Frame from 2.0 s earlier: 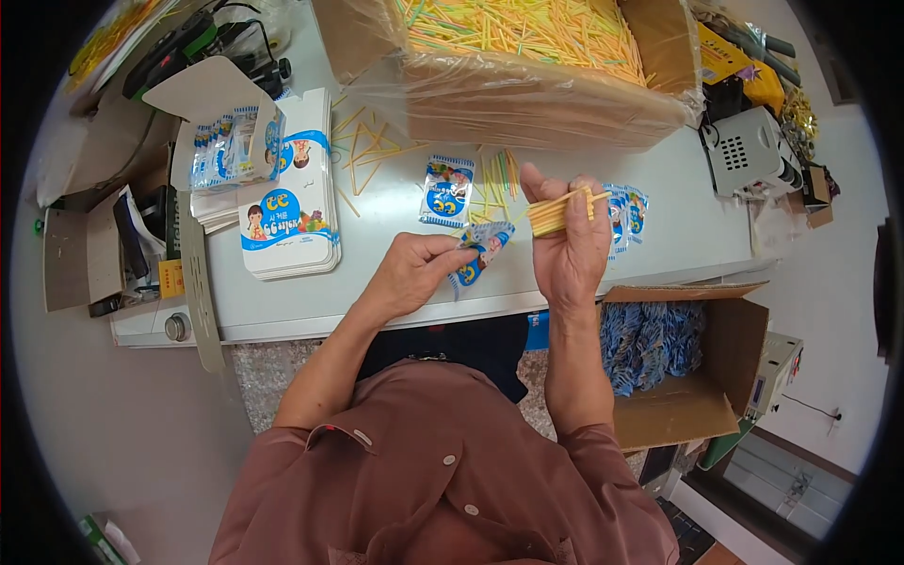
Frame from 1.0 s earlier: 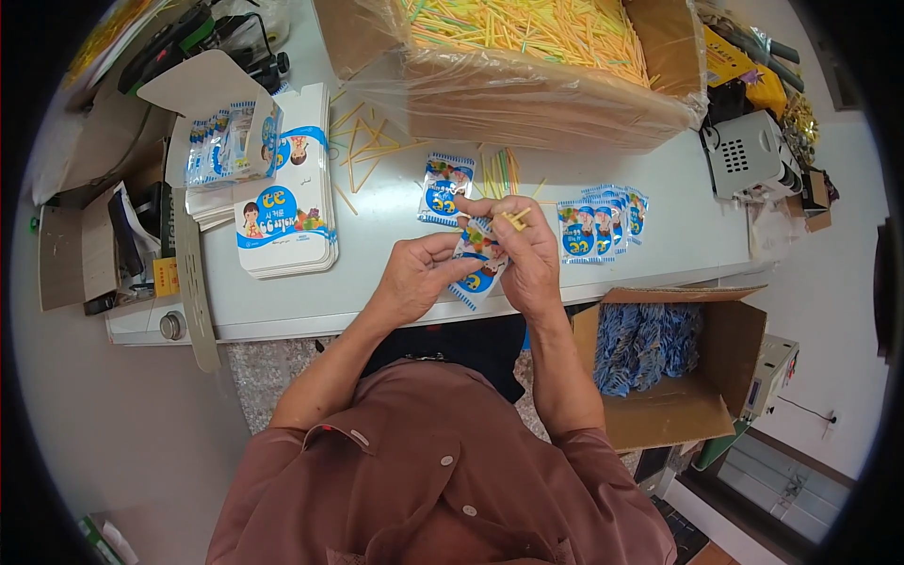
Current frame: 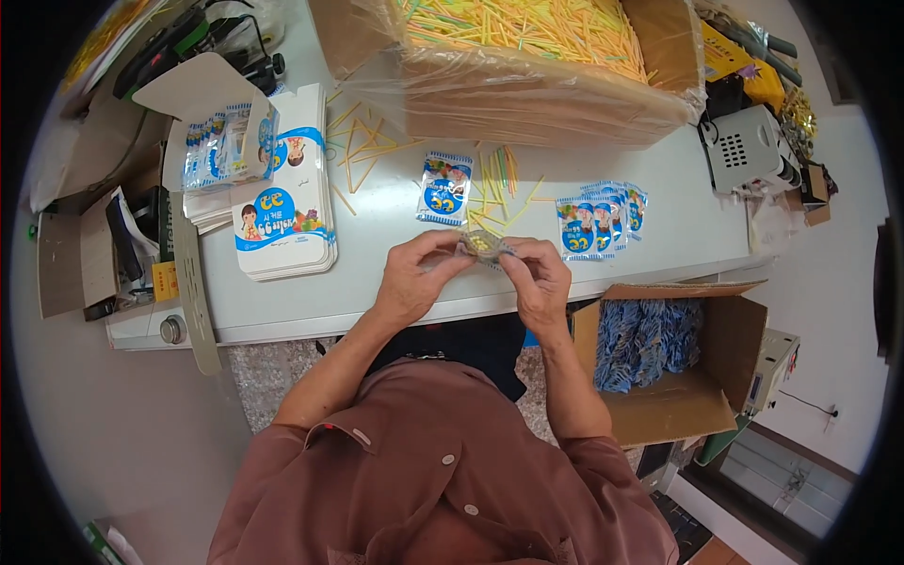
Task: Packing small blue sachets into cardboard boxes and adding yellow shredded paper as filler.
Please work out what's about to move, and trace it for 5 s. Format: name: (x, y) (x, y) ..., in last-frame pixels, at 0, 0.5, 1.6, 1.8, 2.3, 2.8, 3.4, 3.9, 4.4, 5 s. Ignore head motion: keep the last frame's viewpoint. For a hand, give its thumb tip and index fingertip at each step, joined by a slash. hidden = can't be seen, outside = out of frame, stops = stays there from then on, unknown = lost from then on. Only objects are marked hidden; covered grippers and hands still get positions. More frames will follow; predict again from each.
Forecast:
blue printed sachet: (484, 247) (571, 228) stops
blue printed sachet: (445, 188) (446, 184) (440, 171) (440, 167) (441, 170) (434, 171) outside (535, 188) (492, 190) (421, 203)
bundle of yellow sticks: hidden hidden hidden hidden hidden hidden (527, 83) (486, 265) (470, 253) (538, 246)
left hand: (463, 259)/(465, 234) (436, 188)/(409, 179) (436, 194)/(426, 200) (439, 191)/(426, 198) (439, 195)/(423, 206) (432, 198)/(419, 211) outside (526, 194)/(519, 213) (482, 206)/(481, 224) (411, 201)/(419, 200)
right hand: (503, 258)/(505, 248) (571, 244)/(581, 235) outside outside outside outside (517, 45)/(507, 80) (473, 236)/(462, 258) (464, 264)/(452, 281) (529, 240)/(523, 233)

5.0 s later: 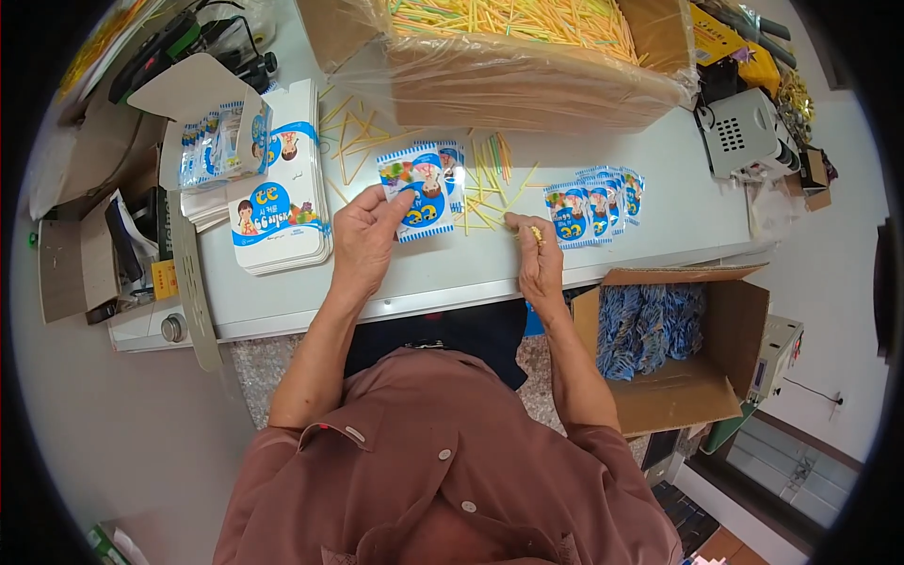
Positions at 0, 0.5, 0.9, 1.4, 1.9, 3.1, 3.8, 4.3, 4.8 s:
blue printed sachet: (415, 192) (456, 226) (471, 256) (464, 258) (471, 272) (463, 260) (463, 268) (446, 245) (441, 242)
bundle of yellow sticks: (535, 234) (552, 212) (543, 204) (537, 207) (505, 225) (471, 226) (469, 234) hidden hidden
few orange and yellow sticks: hidden hidden hidden hidden hidden (497, 154) (497, 154) (510, 151) (524, 150)
left hand: (405, 191)/(414, 190) (450, 233)/(453, 234) (461, 255)/(472, 253) (458, 251)/(465, 252) (467, 262)/(475, 269) (458, 252)/(468, 254) (459, 263)/(468, 262) (440, 240)/(448, 244) (438, 234)/(448, 235)
right hand: (527, 228)/(520, 221) (568, 196)/(552, 191) (564, 187)/(546, 180) (558, 187)/(538, 182) (527, 208)/(508, 201) (497, 207)/(476, 198) (481, 232)/(461, 216) (515, 164)/(522, 159) (523, 164)/(517, 165)

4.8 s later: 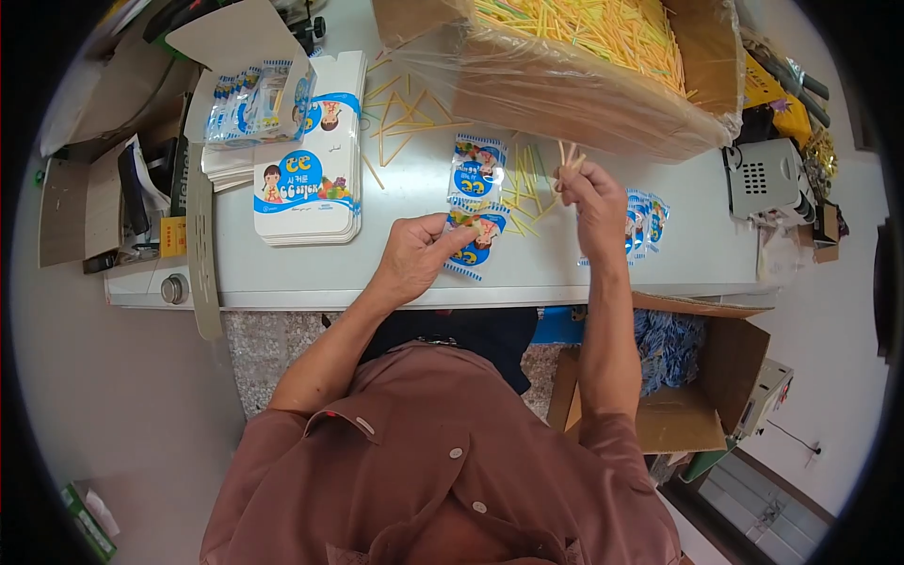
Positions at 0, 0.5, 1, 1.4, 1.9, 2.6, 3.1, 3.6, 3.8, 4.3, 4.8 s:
blue printed sachet: (473, 240) (487, 254) (480, 250) (474, 244) (485, 238) (488, 247) (491, 256) (592, 250) (586, 242) stops
few orange and yellow sticks: (569, 162) (530, 195) (515, 208) (500, 205) hidden hidden hidden hidden hidden hidden hidden
blue printed sachet: (477, 171) (477, 171) (477, 171) (477, 171) (477, 171) (477, 171) (477, 171) (477, 171) (476, 168) (478, 154) (468, 144)
left hand: (471, 231)/(479, 234) (483, 246)/(492, 246) (479, 244)/(488, 240) (477, 242)/(485, 233) (485, 234)/(493, 227) (473, 258)/(481, 236) (475, 267)/(481, 248) (470, 172)/(436, 164) (466, 169)/(440, 170) (469, 172)/(451, 186) (465, 170)/(448, 186)
right hand: (563, 175)/(556, 175) (521, 212)/(515, 199) (507, 224)/(503, 214) (504, 228)/(500, 220) (516, 201)/(505, 186) (501, 269)/(501, 244) (496, 263)/(498, 247) (596, 234)/(615, 220) (649, 186)/(661, 182) outside outside

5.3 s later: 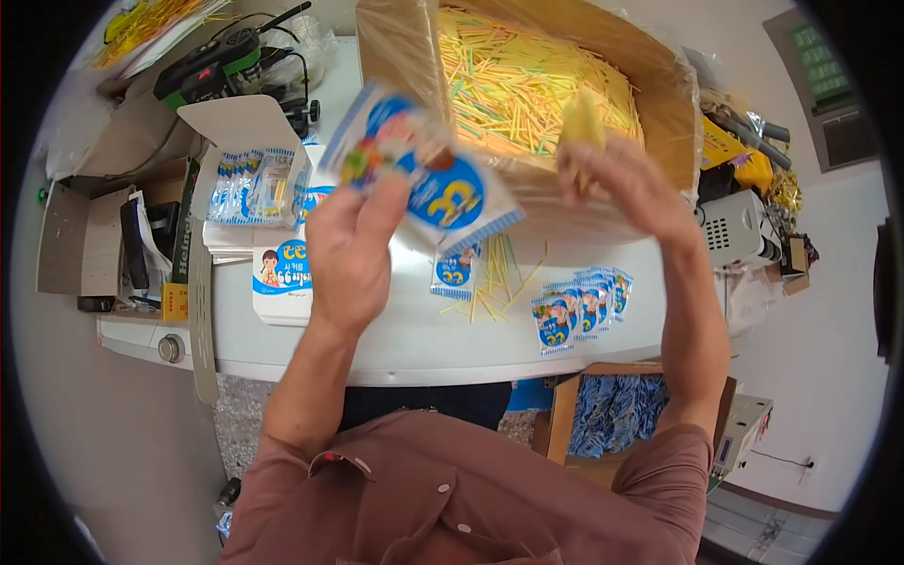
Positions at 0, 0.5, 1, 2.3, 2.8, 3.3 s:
blue printed sachet: (421, 169) (513, 367) (445, 278) (476, 348) (480, 334) (490, 342)
bundle of yellow sticks: (581, 130) (454, 388) (529, 323) (516, 316) (485, 321) hidden
left hand: (407, 187)/(430, 186) (502, 343)/(493, 354) (431, 269)/(436, 277) (469, 340)/(471, 340) (461, 327)/(465, 310) (471, 351)/(472, 330)
right hand: (580, 154)/(563, 170) (467, 358)/(448, 367) (522, 318)/(518, 309) (522, 308)/(509, 300) (482, 344)/(484, 326) (493, 350)/(497, 336)

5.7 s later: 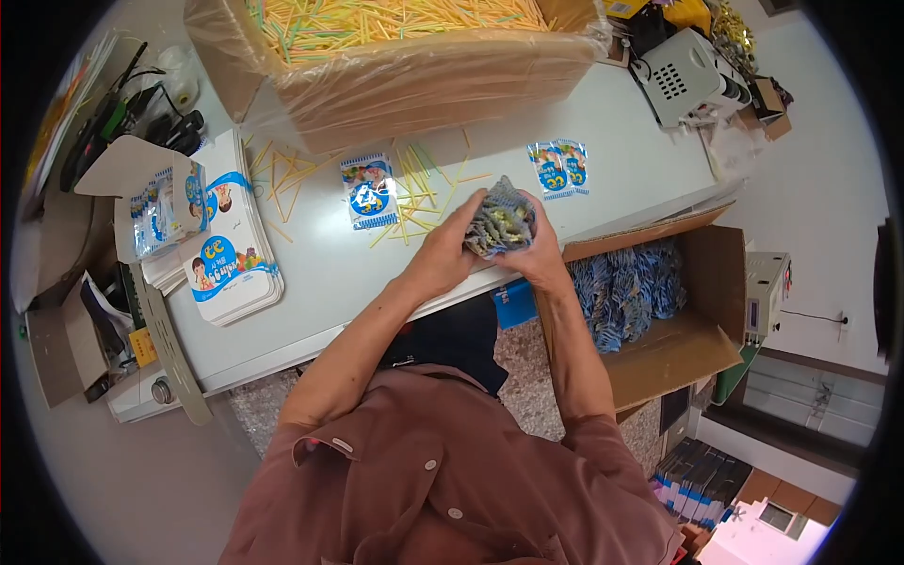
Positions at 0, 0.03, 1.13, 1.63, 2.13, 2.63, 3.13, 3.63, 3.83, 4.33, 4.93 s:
stack of filled blue sachets: (500, 222) (501, 220) (504, 211) (492, 231) (523, 288) (667, 288) (628, 267) hidden hidden hidden hidden
pair of blue sachets: (559, 168) (559, 168) (559, 168) (559, 168) (559, 168) (559, 168) (559, 168) (559, 168) (559, 168) (558, 165) (528, 200)
left hand: (485, 247)/(483, 187) (487, 247)/(481, 186) (492, 243)/(485, 174) (486, 255)/(487, 204) (507, 290)/(524, 217) (603, 307)/(631, 265) (545, 332)/(555, 312) (536, 293)/(535, 272) (518, 238)/(508, 226) (506, 247)/(497, 237) (509, 218)/(509, 183)
right hand: (485, 257)/(508, 194) (486, 256)/(509, 194) (498, 247)/(518, 188) (487, 261)/(503, 208) (520, 320)/(539, 247) (653, 297)/(673, 279) (624, 271)/(643, 255) (672, 246)/(683, 245) (620, 176)/(644, 164) (551, 172)/(564, 158) (522, 212)/(523, 185)

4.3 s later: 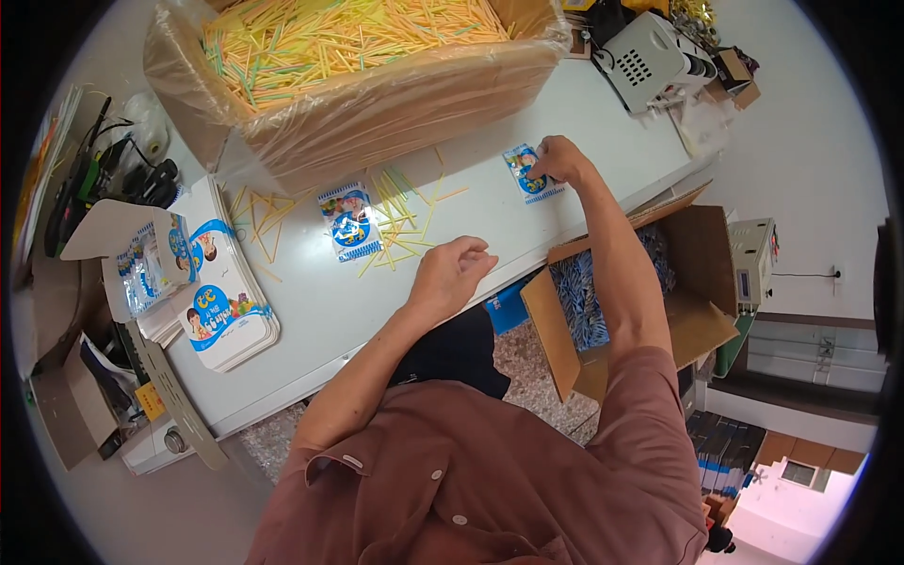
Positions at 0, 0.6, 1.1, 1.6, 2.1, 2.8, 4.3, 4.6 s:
pair of blue sachets: (534, 171) (508, 213) (492, 241) (667, 252) (626, 247) hidden hidden hidden
blue printed sachet: (350, 222) (350, 222) (350, 222) (350, 222) (350, 222) (354, 218) (304, 247) (302, 238)
left hand: (491, 261)/(482, 251) (491, 232)/(487, 198) (478, 255)/(478, 233) (522, 290)/(522, 270) (456, 287)/(448, 272) (352, 229)/(336, 235) (306, 263)/(312, 275) (309, 263)/(310, 289)
right hand: (528, 178)/(539, 162) (503, 226)/(501, 199) (494, 257)/(494, 233) (661, 251)/(665, 242) (619, 246)/(624, 234) (391, 220)/(399, 208) outside outside

